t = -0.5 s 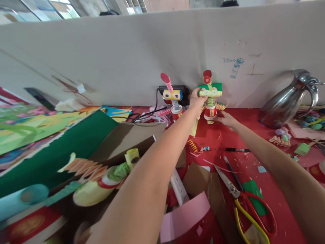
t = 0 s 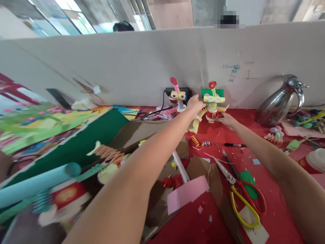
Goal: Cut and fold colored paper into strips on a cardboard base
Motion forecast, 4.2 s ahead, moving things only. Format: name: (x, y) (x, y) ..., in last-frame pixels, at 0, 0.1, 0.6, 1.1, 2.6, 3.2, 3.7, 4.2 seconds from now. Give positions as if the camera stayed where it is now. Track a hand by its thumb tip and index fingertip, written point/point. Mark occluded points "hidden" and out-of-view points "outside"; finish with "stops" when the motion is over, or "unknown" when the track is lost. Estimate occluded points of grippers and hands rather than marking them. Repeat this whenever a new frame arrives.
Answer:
white cardboard box: (102, 190) (102, 190) (102, 190) (102, 190) hidden (121, 195) stops
cup robot with pale green head and yellow arms: (212, 108) (212, 109) (208, 107) (205, 107) (208, 113) stops
cup robot with yellow head and blue neck: hidden hidden hidden hidden outside hidden hidden (232, 150)
right hand: (212, 119)/(213, 115) (211, 119)/(213, 114) (209, 114)/(212, 114) (221, 108)/(221, 107) (142, 210)/(113, 209) outside/(99, 205) outside/(142, 194) (209, 154)/(213, 140)

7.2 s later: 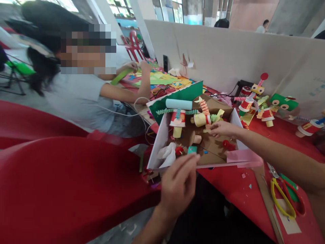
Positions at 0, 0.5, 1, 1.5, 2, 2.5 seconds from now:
cup robot with orange spring arms: (206, 119) (207, 120) (207, 113) (213, 128) stops
left hand: (191, 168)/(198, 157) (197, 127)/(197, 118) (206, 125)/(203, 115) (206, 131)/(204, 128) (177, 122)/(170, 116) (164, 112)/(163, 112)
right hand: (206, 134)/(210, 130) (198, 126)/(200, 128) (205, 125)/(210, 121) (235, 125)/(234, 121) (193, 130)/(189, 127) (171, 121)/(181, 116)

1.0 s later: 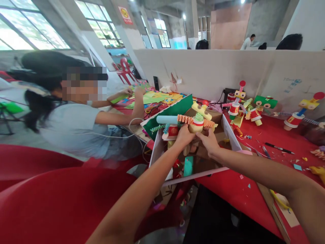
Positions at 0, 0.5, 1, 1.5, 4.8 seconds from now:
white cardboard box: (196, 150) (196, 150) (196, 150) (196, 150) outside
cup robot with orange spring arms: (198, 122) (205, 135) stops
cup robot with light blue head: (170, 129) (170, 129) (169, 128) (172, 130) (129, 222)
left hand: (198, 133)/(194, 125) (198, 139)/(196, 137) (170, 135)/(163, 131) (155, 129)/(155, 129) unknown
right hand: (196, 134)/(201, 130) (222, 129)/(221, 125) (186, 141)/(182, 138) (165, 136)/(174, 129) (168, 236)/(164, 226)

